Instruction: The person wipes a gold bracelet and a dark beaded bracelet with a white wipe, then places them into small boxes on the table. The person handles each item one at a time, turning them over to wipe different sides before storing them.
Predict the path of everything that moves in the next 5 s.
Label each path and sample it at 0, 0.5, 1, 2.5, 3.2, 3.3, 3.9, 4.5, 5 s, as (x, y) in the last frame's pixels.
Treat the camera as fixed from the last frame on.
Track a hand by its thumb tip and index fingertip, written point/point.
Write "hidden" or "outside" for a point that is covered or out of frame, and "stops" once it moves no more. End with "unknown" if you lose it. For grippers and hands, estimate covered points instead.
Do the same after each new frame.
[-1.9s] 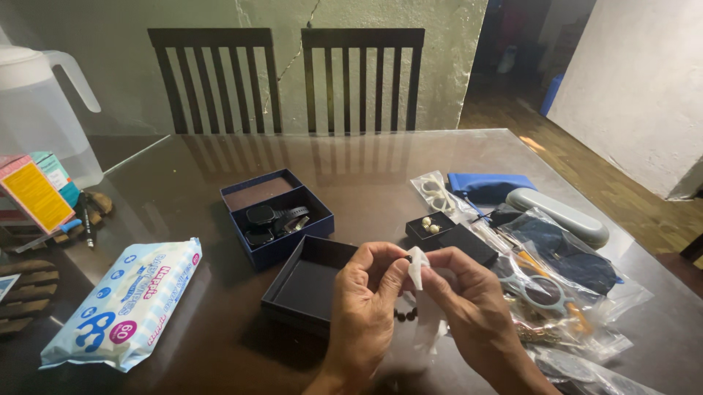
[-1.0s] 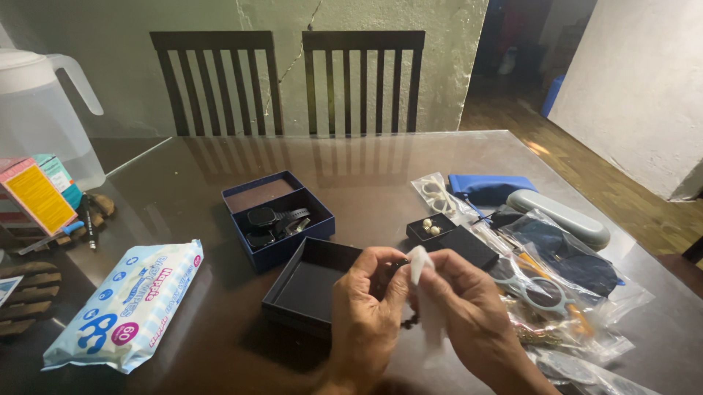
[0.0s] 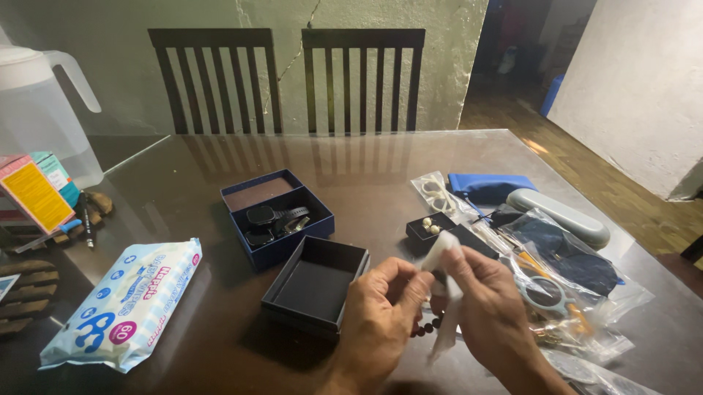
white wipe: (448, 290) (438, 290) (438, 289) (462, 275) (445, 298) (449, 298) (414, 308) (427, 265) (450, 256)
dark beaded bracelet: (427, 313) (422, 307) (421, 300) (420, 283) (422, 297) (426, 302) (391, 270) (412, 246) (399, 250)
left hand: (429, 277)/(430, 290) (411, 264)/(421, 285) (410, 261)/(421, 283) (406, 259)/(417, 270) (419, 262)/(426, 265) (432, 276)/(432, 272) (380, 243)/(385, 242) (403, 253)/(429, 257) (374, 235)/(409, 227)
right hand: (450, 252)/(427, 269) (433, 270)/(421, 276) (436, 268)/(416, 278) (475, 243)/(451, 236) (449, 264)/(432, 277) (454, 262)/(432, 273) (417, 277)/(397, 271) (426, 237)/(405, 236) (469, 216)/(459, 204)

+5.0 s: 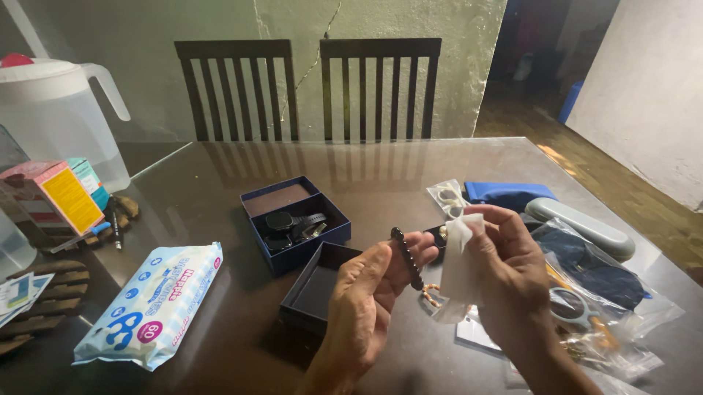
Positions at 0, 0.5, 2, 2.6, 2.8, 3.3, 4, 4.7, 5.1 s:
white wipe: (458, 266) (424, 271) (420, 284) (417, 297) (407, 297) (410, 300) (438, 272) (392, 302) (424, 288)
dark beaded bracelet: (408, 259) (408, 263) (403, 251) (390, 261) (383, 262) (389, 258) (404, 267) (391, 252) (402, 261)
left hand: (383, 245)/(417, 237) (371, 253)/(415, 233) (373, 256)/(418, 235) (363, 246)/(414, 243) (371, 248)/(404, 244) (399, 259)/(422, 250) (415, 265)/(433, 259) (379, 255)/(405, 238) (398, 261)/(425, 294)
right hand: (477, 227)/(466, 215) (425, 261)/(423, 252) (416, 268)/(418, 262) (393, 296)/(405, 279) (391, 304)/(392, 284) (402, 291)/(402, 287) (449, 250)/(439, 227) (399, 292)/(391, 278) (427, 267)/(424, 245)

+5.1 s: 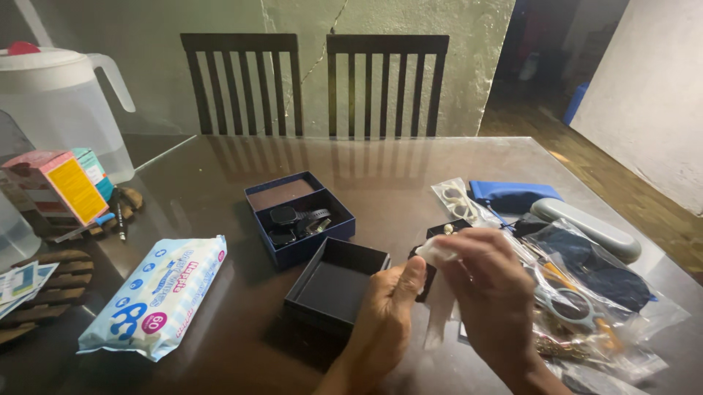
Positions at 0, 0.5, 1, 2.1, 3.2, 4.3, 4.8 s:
white wipe: (438, 285) (432, 281) (436, 280) (415, 310) (407, 323) (453, 303) (453, 305)
left hand: (414, 257)/(439, 291) (406, 254)/(435, 245) (399, 249)/(440, 250) (382, 248)/(424, 234) (391, 252)/(437, 243) (435, 285)/(432, 282) (440, 292)/(441, 288)
right hand: (442, 264)/(439, 242) (425, 278)/(431, 260) (438, 266)/(445, 243) (417, 281)/(427, 268) (417, 289)/(430, 272) (435, 260)/(427, 260) (435, 265)/(424, 262)

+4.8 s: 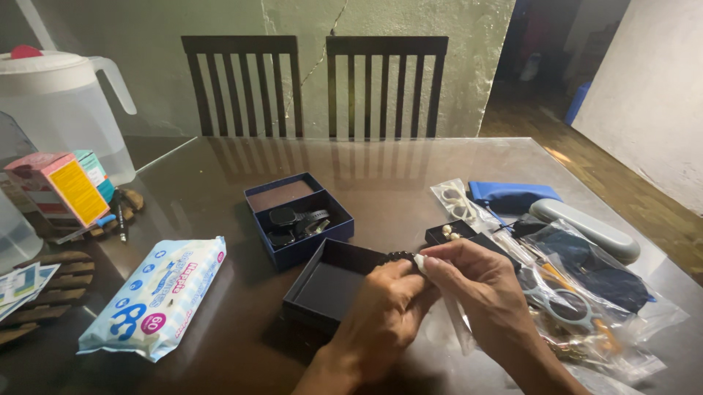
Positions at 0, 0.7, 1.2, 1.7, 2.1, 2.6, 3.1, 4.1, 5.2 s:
white wipe: (450, 305) (459, 329) (460, 277) (420, 295) (425, 259) (419, 299) (415, 324) (438, 309) (420, 306)
dark beaded bracelet: (400, 259) (400, 268) (419, 268) (390, 249) (410, 282) (407, 276) (411, 283) (407, 278) (408, 265)
left hand: (436, 292)/(437, 287) (440, 327)/(442, 320) (457, 302)/(447, 274) (406, 262)/(417, 265) (381, 247)/(394, 279) (386, 247)/(399, 269) (396, 254)/(405, 275) (407, 254)/(414, 263) (389, 250)/(394, 235)
right hand: (432, 264)/(421, 261) (427, 266)/(428, 270) (490, 230)/(477, 214) (428, 279)/(421, 253) (441, 256)/(427, 244) (432, 264)/(412, 247) (424, 273)/(416, 269) (432, 273)/(423, 266) (442, 264)/(426, 264)

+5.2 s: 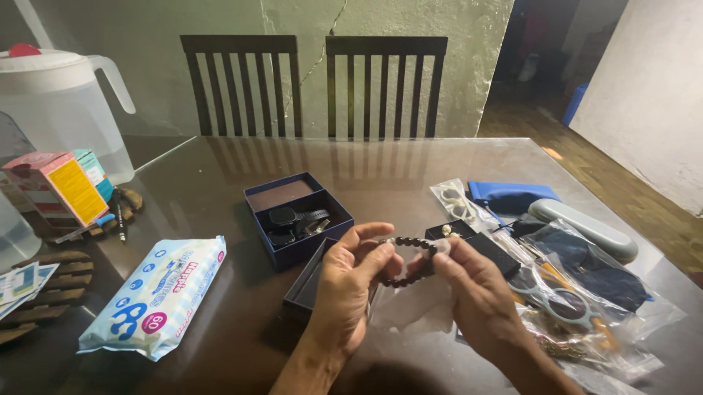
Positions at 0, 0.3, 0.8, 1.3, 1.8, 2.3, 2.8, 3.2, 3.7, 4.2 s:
white wipe: (420, 302) (414, 301) (421, 316) (424, 339) (417, 333) (436, 361) (443, 368) (379, 364) (427, 368) (427, 368)
dark beaded bracelet: (408, 261) (411, 255) (392, 271) (371, 258) (385, 260) (341, 245) (356, 270) (357, 278) (347, 279) (337, 282)
left hand: (389, 246)/(393, 231) (395, 246)/(402, 242) (378, 236)/(389, 241) (349, 226)/(361, 218) (327, 222)/(378, 211) (347, 253)/(354, 215) (348, 278)/(362, 252) (347, 290)/(362, 258) (383, 275)/(386, 255) (418, 289)/(427, 266)
right hand: (441, 260)/(425, 260) (448, 250)/(431, 248) (411, 305)/(401, 310) (403, 308)/(404, 302) (398, 293)/(404, 273) (425, 344)/(422, 335) (424, 344)/(426, 340) (394, 390)/(395, 383) (442, 311)/(435, 298) (429, 291)/(432, 284)

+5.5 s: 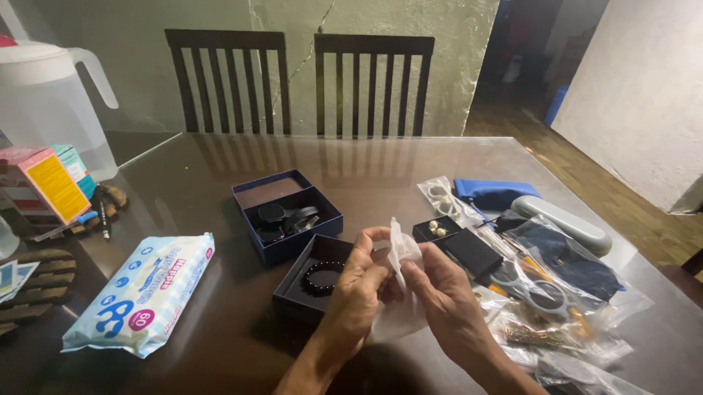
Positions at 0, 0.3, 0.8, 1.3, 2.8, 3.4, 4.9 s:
white wipe: (400, 285) (418, 301) (399, 306) (420, 315) (418, 300) (423, 314) (417, 304)
gold bracelet: hidden hidden hidden (396, 297) (400, 260) (399, 266) (411, 260)
left hand: (386, 260)/(398, 237) (405, 266)/(411, 243) (390, 257)/(392, 232) (400, 258)/(404, 242) (400, 250)/(403, 255) (414, 261)/(411, 264) (406, 260)/(408, 260)
right hand: (406, 266)/(396, 266) (417, 256)/(405, 263) (409, 269)/(389, 266) (425, 256)/(414, 278) (432, 253)/(411, 255) (428, 253)/(415, 264) (423, 260)/(412, 258)

